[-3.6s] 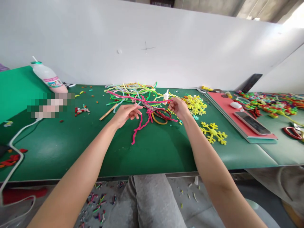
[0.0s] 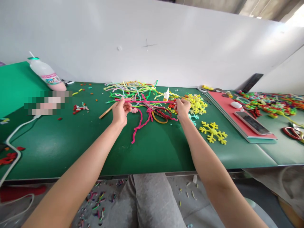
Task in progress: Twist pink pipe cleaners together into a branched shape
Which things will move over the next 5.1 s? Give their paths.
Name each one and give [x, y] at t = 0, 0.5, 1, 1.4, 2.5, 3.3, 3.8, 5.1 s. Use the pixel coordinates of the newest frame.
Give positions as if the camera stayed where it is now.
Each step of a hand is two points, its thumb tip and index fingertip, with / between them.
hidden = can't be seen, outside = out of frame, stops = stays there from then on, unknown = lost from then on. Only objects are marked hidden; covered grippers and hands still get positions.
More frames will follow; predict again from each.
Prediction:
pink pipe cleaner: [146, 102] [147, 99] [148, 105] [150, 117] [150, 126] [150, 126] [150, 126] [147, 123]
left hand: [124, 94]/[130, 99] [125, 94]/[129, 98] [123, 93]/[125, 94] [132, 97]/[132, 99] [149, 109]/[147, 112] [149, 110]/[145, 114] [148, 109]/[146, 113] [153, 114]/[152, 119]
right hand: [177, 100]/[177, 105] [177, 94]/[176, 96] [176, 94]/[174, 95] [170, 94]/[170, 94] [148, 108]/[149, 110] [147, 108]/[149, 109] [147, 108]/[148, 108] [150, 103]/[152, 107]

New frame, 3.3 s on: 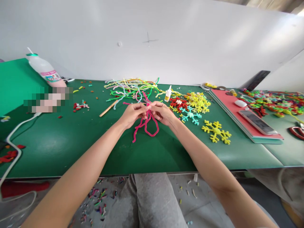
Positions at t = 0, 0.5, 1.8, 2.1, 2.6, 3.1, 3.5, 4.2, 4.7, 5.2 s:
pink pipe cleaner: [151, 125] [151, 125] [148, 122] [150, 119] [157, 113] [159, 113] [159, 114] [152, 112] [152, 113] [152, 115]
left hand: [150, 108]/[147, 113] [150, 108]/[148, 112] [155, 112]/[154, 118] [157, 115]/[155, 120] [160, 116]/[158, 123] [159, 116]/[159, 123] [161, 118]/[161, 120] [149, 106]/[150, 108] [149, 109]/[150, 112] [150, 109]/[147, 113]
right hand: [149, 106]/[151, 107] [148, 106]/[149, 107] [152, 101]/[154, 106] [154, 100]/[158, 104] [163, 96]/[168, 100] [165, 95]/[171, 99] [161, 95]/[165, 99] [154, 105]/[151, 105] [152, 110]/[153, 112] [155, 107]/[152, 107]

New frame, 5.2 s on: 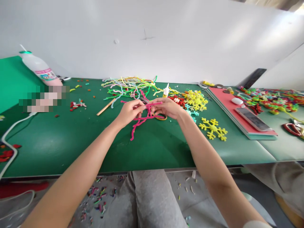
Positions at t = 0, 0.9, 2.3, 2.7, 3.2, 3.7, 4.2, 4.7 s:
pink pipe cleaner: [149, 113] [146, 117] [146, 116] [140, 108] [144, 113] [139, 108] [140, 102] [139, 104]
left hand: [147, 107]/[144, 111] [145, 111]/[143, 115] [146, 110]/[142, 114] [148, 112]/[143, 114] [149, 110]/[142, 113] [149, 111]/[141, 114] [137, 101]/[135, 106] [139, 102]/[138, 107]
right hand: [151, 105]/[149, 106] [148, 109]/[154, 109] [145, 105]/[150, 110] [144, 108]/[150, 113] [145, 103]/[151, 109] [150, 96]/[155, 107] [156, 93]/[152, 100] [144, 102]/[141, 110]

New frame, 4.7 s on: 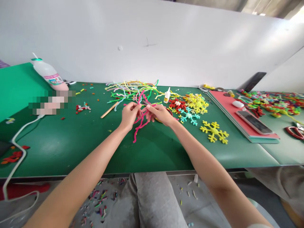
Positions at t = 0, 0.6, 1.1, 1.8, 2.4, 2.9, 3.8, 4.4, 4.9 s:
pink pipe cleaner: [142, 107] [149, 112] [147, 118] [147, 118] [148, 117] [150, 113] [157, 104] stops
left hand: [142, 105]/[141, 110] [152, 112]/[151, 116] [152, 112]/[154, 112] [154, 116]/[152, 122] [154, 114]/[154, 119] [154, 114]/[152, 116] [149, 108]/[148, 109] [154, 111]/[149, 119] [150, 107]/[143, 114]
right hand: [147, 105]/[144, 113] [149, 104]/[150, 110] [150, 106]/[157, 117] [149, 107]/[146, 112] [150, 108]/[154, 117] [154, 104]/[149, 112] [170, 91]/[162, 92] [169, 94]/[164, 97] [169, 91]/[163, 97]

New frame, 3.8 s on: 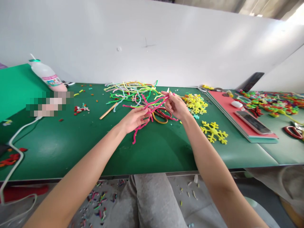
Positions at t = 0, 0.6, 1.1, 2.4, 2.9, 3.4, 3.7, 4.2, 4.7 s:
left hand: [148, 109]/[147, 110] [153, 112]/[148, 120] [149, 108]/[142, 115] [151, 112]/[143, 120] [150, 111]/[141, 118] [144, 107]/[145, 107] [148, 110]/[149, 111] [139, 104]/[140, 104] [136, 103]/[136, 102]
right hand: [169, 92]/[161, 93] [168, 95]/[163, 98] [168, 92]/[163, 98] [165, 93]/[163, 101] [166, 94]/[163, 101] [169, 93]/[162, 97] [171, 92]/[164, 96] [164, 96]/[162, 104] [166, 95]/[161, 101]

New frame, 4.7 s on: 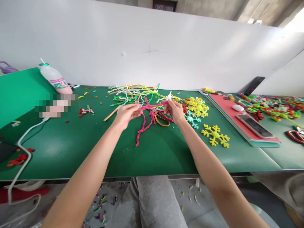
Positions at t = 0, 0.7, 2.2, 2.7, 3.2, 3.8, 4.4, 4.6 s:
pink pipe cleaner: [154, 106] [158, 109] [159, 106] [159, 107] [156, 108] [151, 111] [151, 116] [151, 114]
left hand: [139, 106]/[140, 105] [73, 116]/[29, 101] unknown
right hand: [169, 98]/[164, 104] [170, 97]/[164, 101] [172, 93]/[165, 99] [172, 93]/[165, 99] [169, 95]/[161, 100] [158, 101]/[152, 108] [151, 108]/[150, 117] [152, 104]/[150, 112]

